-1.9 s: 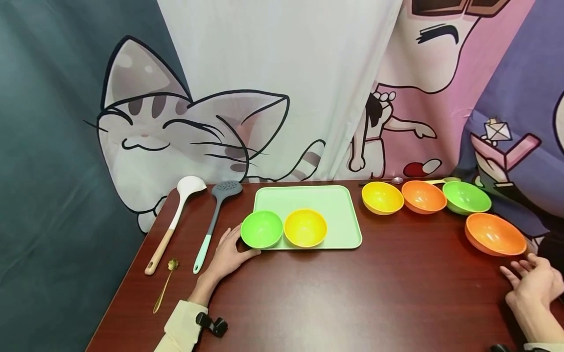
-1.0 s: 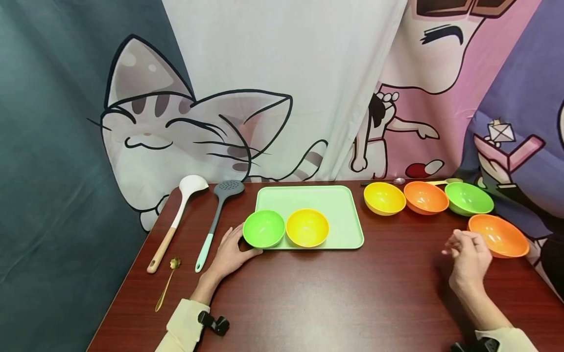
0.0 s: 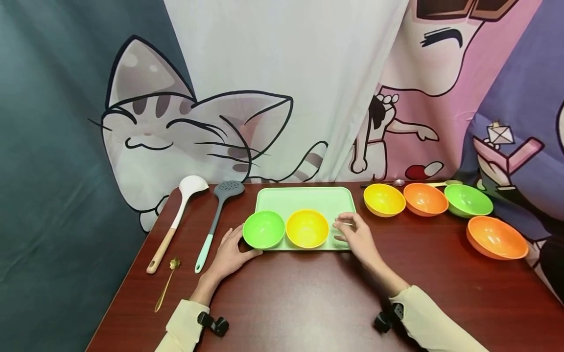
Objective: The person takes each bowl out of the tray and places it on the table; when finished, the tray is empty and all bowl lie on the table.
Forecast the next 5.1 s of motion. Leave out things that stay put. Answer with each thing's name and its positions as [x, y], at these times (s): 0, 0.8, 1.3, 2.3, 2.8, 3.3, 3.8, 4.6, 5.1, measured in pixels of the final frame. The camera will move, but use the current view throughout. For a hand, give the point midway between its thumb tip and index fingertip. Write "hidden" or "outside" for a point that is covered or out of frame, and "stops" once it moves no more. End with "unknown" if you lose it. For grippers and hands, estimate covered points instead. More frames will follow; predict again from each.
yellow plastic bowl: [308, 229] [307, 228] [325, 223] [415, 243] [447, 246] [446, 237] stops
right hand: [336, 222] [322, 222] [342, 216] [438, 241] [472, 252] [469, 249] [473, 247] [454, 252] [394, 235]

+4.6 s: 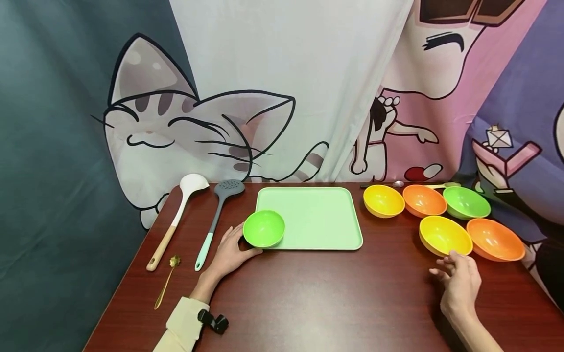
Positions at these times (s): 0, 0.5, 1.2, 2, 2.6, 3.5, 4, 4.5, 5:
green plastic bowl: [264, 229] [264, 229] [264, 229] [264, 229] [264, 228] [289, 232] [323, 231] [352, 231] [376, 237]
right hand: [453, 253] [394, 235] [311, 217] [285, 219] [278, 220] [302, 220] [337, 221] [369, 224] [396, 234]

